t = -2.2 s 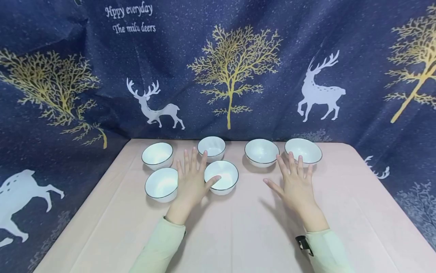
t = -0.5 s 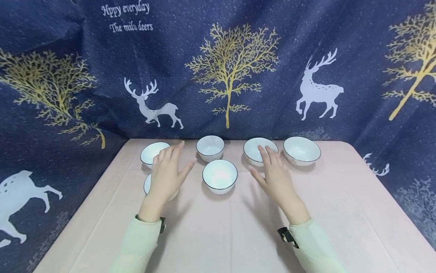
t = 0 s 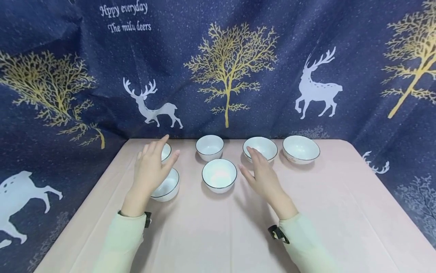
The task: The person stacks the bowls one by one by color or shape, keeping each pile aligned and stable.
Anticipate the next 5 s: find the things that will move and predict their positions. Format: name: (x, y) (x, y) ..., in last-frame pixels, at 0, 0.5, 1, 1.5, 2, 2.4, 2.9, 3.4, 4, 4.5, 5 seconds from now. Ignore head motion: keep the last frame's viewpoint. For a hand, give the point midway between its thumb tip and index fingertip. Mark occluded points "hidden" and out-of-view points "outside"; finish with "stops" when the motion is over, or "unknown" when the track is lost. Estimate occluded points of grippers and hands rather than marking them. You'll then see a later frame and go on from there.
white bowl with dark rim: (219, 176) (219, 176) (219, 176) (220, 176) (220, 176) (220, 176) (219, 175) (220, 174) (216, 181) (212, 196) (208, 204)
white bowl with dark rim: (165, 152) (165, 152) (165, 152) (165, 152) (158, 154) stops
left hand: (171, 144) (149, 139) (141, 140) (138, 142) (143, 148) (140, 150) (137, 152) (138, 156) (141, 158) stops
right hand: (244, 157) (236, 159) (233, 163) (232, 171) (233, 174) (233, 174) (234, 175) (235, 172) (231, 177) (227, 190) (222, 197)

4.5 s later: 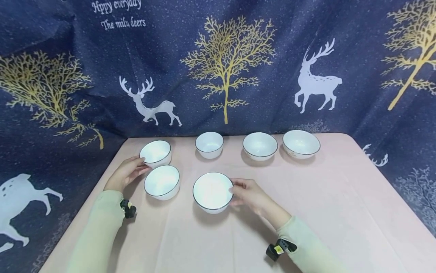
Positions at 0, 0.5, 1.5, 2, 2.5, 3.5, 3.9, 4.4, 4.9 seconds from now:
white bowl with dark rim: (213, 193) (209, 201) (211, 201) (211, 201) (211, 202) (211, 202) (211, 201) (211, 205) (212, 211)
white bowl with dark rim: (155, 154) (156, 154) (155, 154) (156, 151) (155, 147) (173, 151) (185, 160) (200, 176) (206, 187)
left hand: (142, 158) (141, 158) (141, 158) (141, 154) (142, 150) (155, 150) (167, 158) (182, 173) (189, 183)
right hand: (228, 186) (223, 194) (227, 194) stops

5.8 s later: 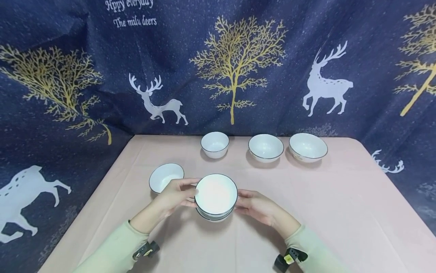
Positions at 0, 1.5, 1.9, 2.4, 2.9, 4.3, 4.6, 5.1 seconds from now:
white bowl with dark rim: (166, 177) (166, 177) (166, 177) (166, 177) (166, 177) (167, 180) (171, 179) (176, 175)
left hand: (198, 186) (196, 190) (192, 185) (161, 158) (146, 163) (152, 178) (155, 177) (160, 173)
right hand: (232, 196) (232, 195) (231, 188) stops

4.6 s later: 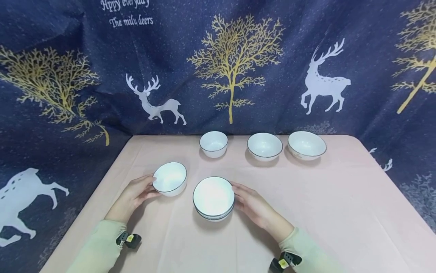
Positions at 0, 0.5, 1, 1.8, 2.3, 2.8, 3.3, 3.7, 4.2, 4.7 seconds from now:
white bowl with dark rim: (170, 179) (175, 175) (181, 170) (200, 172) (208, 180) (212, 188) (213, 191) stops
left hand: (154, 178) (159, 173) (165, 168) (183, 166) (192, 172) (196, 177) (198, 180) (198, 182) (196, 181) (193, 168)

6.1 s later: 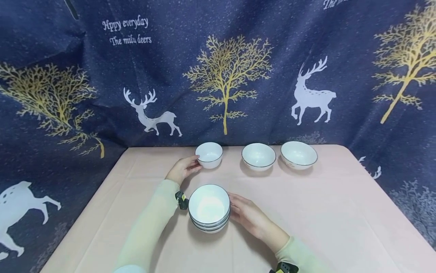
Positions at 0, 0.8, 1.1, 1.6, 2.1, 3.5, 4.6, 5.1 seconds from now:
white bowl with dark rim: (209, 155) (206, 154) (206, 155) (205, 156) (202, 156) (203, 178) (208, 192) (209, 196)
left hand: (196, 158) (196, 161) (195, 162) (193, 161) (188, 160) (188, 172) (194, 181) (195, 183)

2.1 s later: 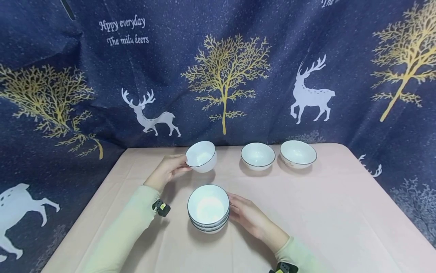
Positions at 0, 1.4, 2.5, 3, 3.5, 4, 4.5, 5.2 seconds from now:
white bowl with dark rim: (201, 156) (202, 178) (208, 192) (208, 196) (208, 198) stops
left hand: (187, 160) (187, 172) (193, 181) (195, 184) stops

